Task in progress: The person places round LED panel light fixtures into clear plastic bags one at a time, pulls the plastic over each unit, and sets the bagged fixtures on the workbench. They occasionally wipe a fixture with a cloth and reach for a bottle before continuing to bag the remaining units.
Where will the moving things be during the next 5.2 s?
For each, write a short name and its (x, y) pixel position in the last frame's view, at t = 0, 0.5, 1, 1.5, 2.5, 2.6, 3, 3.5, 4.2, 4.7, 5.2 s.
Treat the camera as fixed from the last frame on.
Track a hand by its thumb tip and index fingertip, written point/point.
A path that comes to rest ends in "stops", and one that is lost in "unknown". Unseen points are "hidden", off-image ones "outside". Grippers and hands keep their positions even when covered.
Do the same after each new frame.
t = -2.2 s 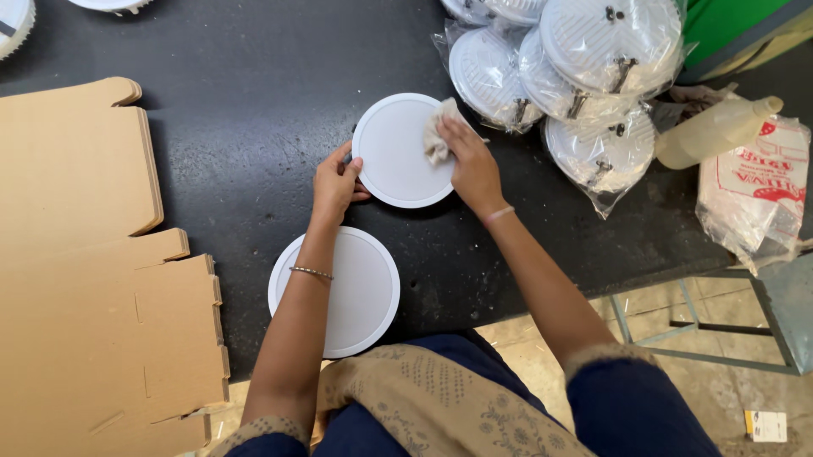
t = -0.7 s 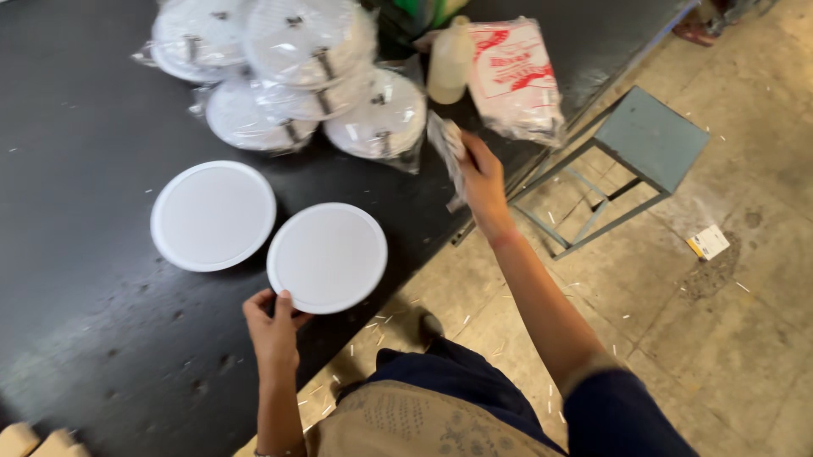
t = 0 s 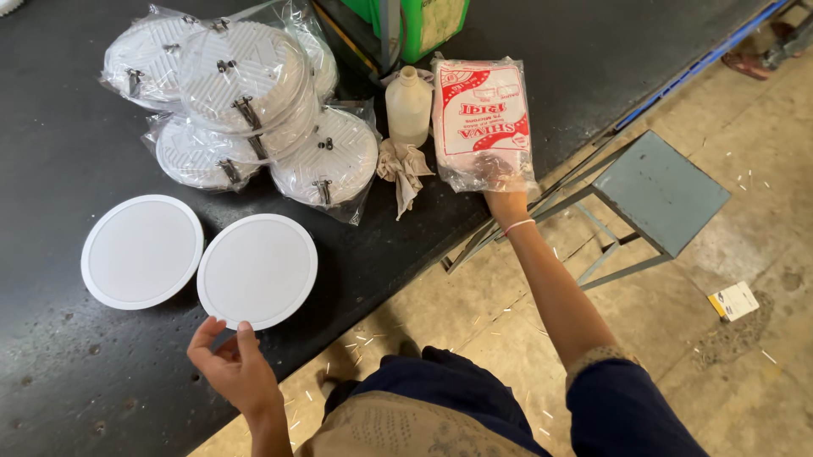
clear plastic bag: hidden hidden (501, 192) (567, 235) (411, 294) (407, 299) (440, 299) (391, 260) (426, 253) (370, 267) (399, 318)
clear plastic bag: hidden hidden hidden hidden hidden hidden (467, 265) (598, 249) (493, 159) (488, 164) (482, 146)
left hand: (247, 324)/(219, 319) (466, 220)/(474, 190) (480, 199)/(482, 187) (484, 203)/(486, 179) (432, 269)/(409, 275) (435, 273)/(410, 281) (449, 264)/(442, 268) (413, 210)/(395, 182) (456, 204)/(485, 174) (360, 199)/(350, 175) (371, 275)/(364, 254)
right hand: (485, 178)/(482, 166) (487, 177)/(486, 170) (500, 202)/(507, 201) (682, 217)/(687, 216) (443, 292)/(447, 235) (436, 285)/(436, 256) (434, 300)/(437, 281) (625, 265)/(630, 248) (471, 153)/(474, 136) (481, 174)/(478, 160) (469, 126)/(470, 110)

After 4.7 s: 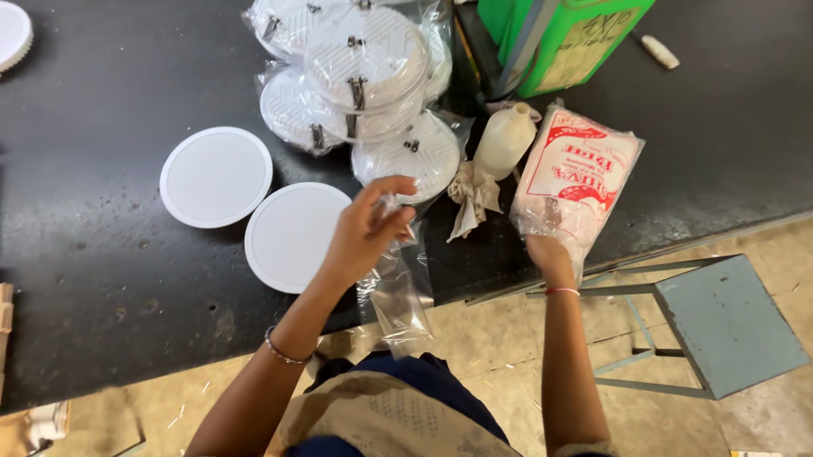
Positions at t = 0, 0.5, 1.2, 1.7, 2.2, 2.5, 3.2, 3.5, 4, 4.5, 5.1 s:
clear plastic bag: (395, 282) (402, 343) (297, 389) (157, 381) outside outside outside (159, 416) (228, 366) (73, 262) (58, 243)
clear plastic bag: (549, 222) (550, 203) hidden hidden hidden hidden hidden hidden hidden hidden hidden
left hand: (413, 215)/(413, 188) (393, 290)/(395, 267) (239, 368)/(225, 334) outside outside outside (9, 443)/(29, 456) (55, 342)/(79, 362) (226, 313)/(244, 314) (185, 323)/(184, 345) (81, 315)/(38, 270)
right hand: (537, 229)/(540, 214) (545, 179)/(553, 163) (355, 326)/(360, 286) (188, 384)/(193, 375) outside/(152, 448) (161, 443)/(166, 438) (182, 384)/(180, 407) (228, 335)/(216, 356) (201, 301)/(173, 278) (107, 235)/(115, 193) (118, 258)/(121, 200)

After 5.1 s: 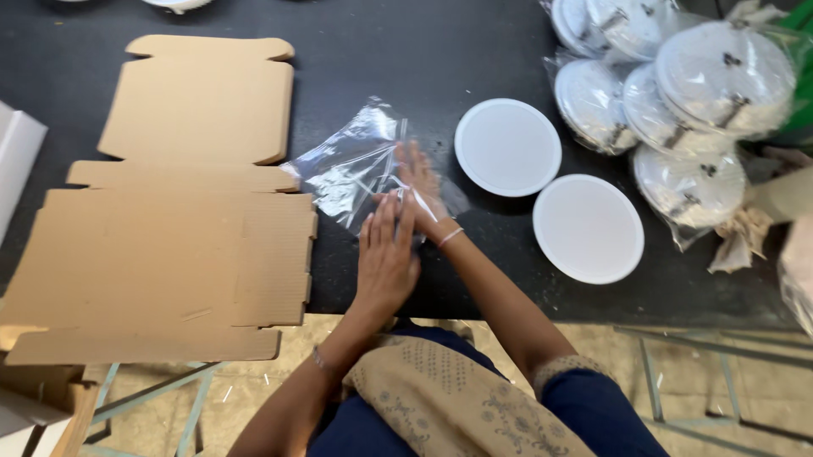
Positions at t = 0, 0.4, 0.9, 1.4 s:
round white LED panel light: (507, 147) (507, 147) (519, 114) (514, 264)
clear plastic bag: (371, 171) (375, 171) (388, 178) (407, 189)
left hand: (406, 247)/(401, 197) (402, 198)/(408, 178) (430, 184)/(427, 170) (466, 201)/(458, 188)
right hand: (377, 196)/(402, 144) (464, 233)/(446, 220) (556, 126)/(550, 127) (588, 249)/(572, 246)

